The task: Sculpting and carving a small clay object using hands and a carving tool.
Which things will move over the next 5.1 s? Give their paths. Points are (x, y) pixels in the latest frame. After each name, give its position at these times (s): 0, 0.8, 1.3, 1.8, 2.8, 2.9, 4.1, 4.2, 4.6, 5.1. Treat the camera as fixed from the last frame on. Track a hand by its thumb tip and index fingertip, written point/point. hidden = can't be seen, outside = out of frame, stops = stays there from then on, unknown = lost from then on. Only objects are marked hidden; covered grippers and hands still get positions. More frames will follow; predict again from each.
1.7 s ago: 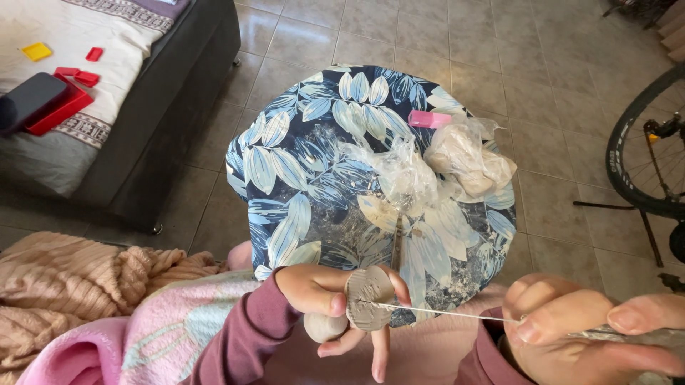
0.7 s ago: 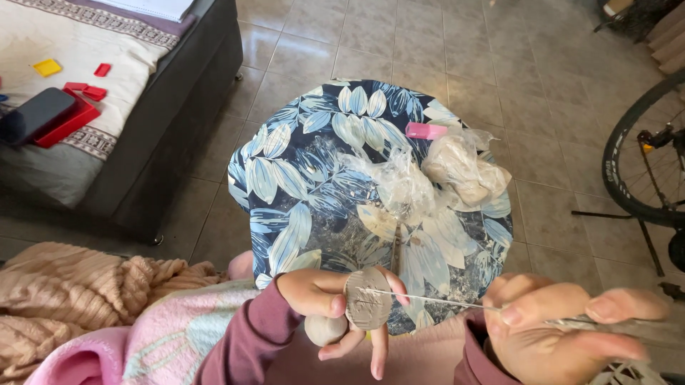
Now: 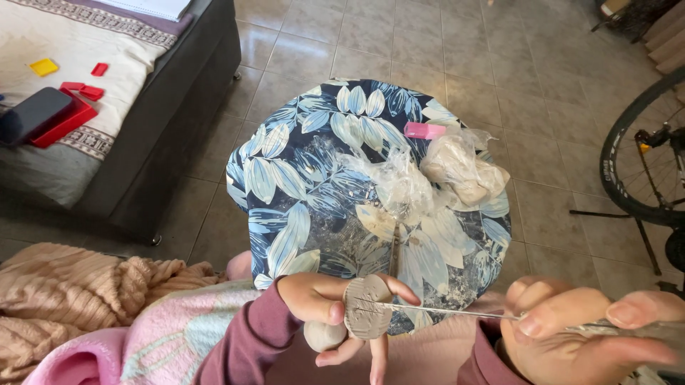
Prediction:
flat round clay disc: (367, 307) (362, 307) (369, 293) (371, 281) (368, 288) (366, 287) (371, 295) stops
small hollow clay vase: (324, 334) (320, 332) (328, 327) (335, 321) (332, 326) (329, 324) (332, 329) stops
serrated metal knife: (514, 318) (520, 322) (509, 326) (518, 357) (505, 332) (505, 337) (507, 347) (502, 346) (521, 352) (512, 368)
left hand: (337, 302)/(417, 299) (333, 304)/(417, 277) (340, 298)/(415, 253) (342, 297)/(405, 232) (341, 301)/(410, 241) (335, 301)/(402, 242) (342, 309)/(411, 248) stops
right hand: (665, 356)/(604, 319) (655, 365)/(620, 322) (603, 373)/(588, 336) (540, 325)/(556, 343) (598, 382)/(574, 341) (606, 381)/(581, 348) (564, 367)/(611, 349) (561, 370)/(612, 353) (540, 344)/(596, 350) (521, 369)/(582, 347)

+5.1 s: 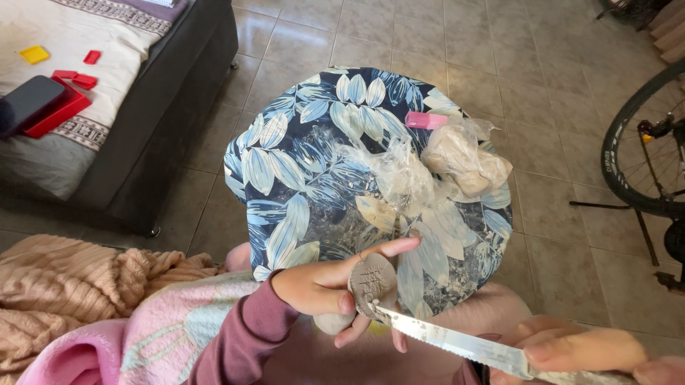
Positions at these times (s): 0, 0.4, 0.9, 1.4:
flat round clay disc: (374, 286) (369, 285) (326, 215) (299, 192)
small hollow clay vase: (333, 322) (329, 320) (327, 279) (318, 262)
serrated metal knife: (516, 361) (518, 346) (467, 216) (465, 235)
left hand: (344, 301)/(409, 240) (336, 297)/(414, 239) (291, 224)/(344, 167) (274, 204)/(292, 147)
right hand: (525, 363)/(588, 341) (596, 373)/(615, 327) (481, 219)/(482, 209) (483, 244)/(488, 233)

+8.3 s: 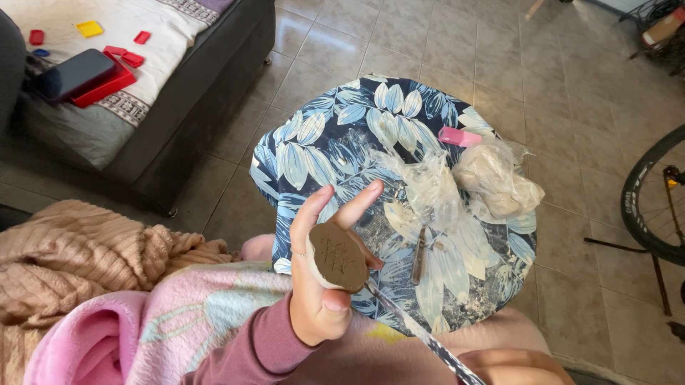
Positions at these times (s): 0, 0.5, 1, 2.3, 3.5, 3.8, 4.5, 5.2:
flat round clay disc: (337, 257) (338, 256) (345, 257) (297, 237) (309, 239) (324, 221) (386, 254) (388, 274)
small hollow clay vase: hidden hidden hidden (338, 261) (361, 261) (406, 235) (417, 275) (419, 293)
serrated metal knife: hidden hidden (462, 333) (387, 239) (431, 201) stops
left hand: (335, 307)/(320, 183) (333, 301)/(320, 183) (344, 304)/(325, 183) (279, 271)/(289, 170) (279, 261)/(319, 191) (310, 237)/(336, 176) (374, 268)/(408, 197) (385, 300)/(421, 247)

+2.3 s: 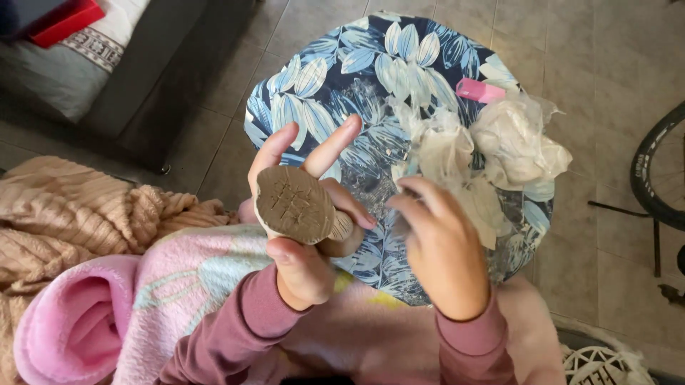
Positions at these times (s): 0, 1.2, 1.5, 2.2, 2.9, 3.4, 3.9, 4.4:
flat round clay disc: (294, 205) (308, 207) (326, 187) (396, 227) (400, 250) (410, 267) (419, 245) (424, 264)
small hollow clay vase: (342, 234) (365, 231) (415, 203) (428, 249) (428, 268) (440, 276) (461, 254) (476, 275)
serrated metal knife: (396, 209) (458, 192) stops
left hand: (272, 248)/(284, 124) (273, 233)/(320, 151) (310, 207)/(341, 134) (384, 243)/(424, 160) (396, 280)/(438, 220) (418, 298)/(441, 224) (391, 236)/(413, 164) (398, 259)/(413, 193)
right hand: (417, 223)/(398, 200) (357, 257)/(362, 196) (421, 223)/(412, 177) (412, 275)/(447, 222) (413, 294)/(444, 239) (424, 305)/(454, 246) (442, 267)/(463, 217) (455, 263)/(475, 235)

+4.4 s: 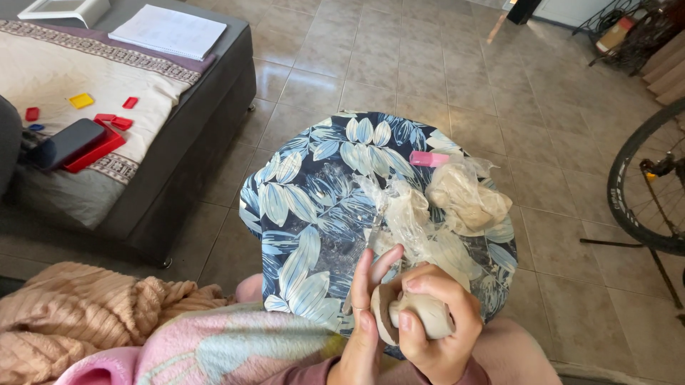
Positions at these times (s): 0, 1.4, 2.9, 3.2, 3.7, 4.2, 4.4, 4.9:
flat round clay disc: (384, 313) (370, 295) (381, 328) (381, 322) (373, 301) (374, 273) (375, 268) (378, 256)
small hollow clay vase: (422, 315) (411, 309) (421, 352) (421, 346) (410, 320) (398, 275) (384, 271) (348, 253)
left hand: (358, 312)/(368, 252) (352, 291)/(380, 244) (374, 360)/(394, 290) (376, 351)/(394, 288) (363, 312)/(378, 263) (358, 258)/(381, 250) (354, 253)/(388, 252) (318, 231)/(387, 231)
right hand: (402, 308)/(415, 280) (398, 308)/(410, 275) (408, 359)/(420, 327) (410, 349)/(423, 320) (393, 313)/(402, 289) (385, 294)/(403, 252) (368, 287)/(380, 246) (365, 297)/(387, 246)

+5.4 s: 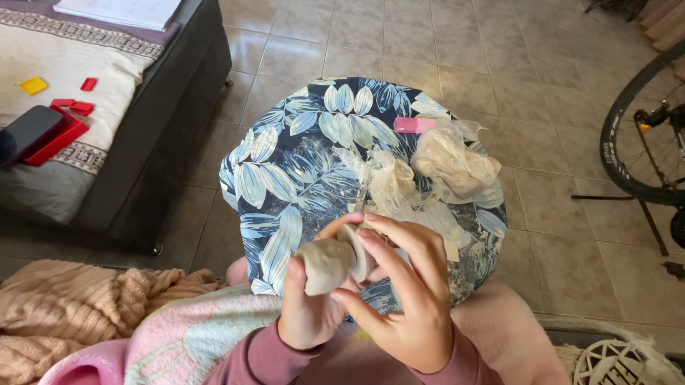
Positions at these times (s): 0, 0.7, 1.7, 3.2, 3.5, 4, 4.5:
flat round clay disc: (356, 252) (354, 256) hidden (440, 227) (446, 235) (440, 247) hidden
small hollow clay vase: (324, 264) (333, 302) (324, 221) (452, 211) (450, 219) (444, 230) (446, 225)
left hand: (284, 259)/(356, 218) (311, 331)/(350, 216) (318, 210)/(325, 193) (276, 227)/(298, 184) (279, 245)/(286, 184) (346, 317)/(310, 256) (359, 312)/(335, 264)
right hand: (342, 284)/(365, 232) (350, 277)/(358, 267) (327, 242)/(331, 196) (430, 238)/(459, 189) (432, 237)/(462, 200) (428, 247)/(459, 212) (428, 232)/(456, 207)

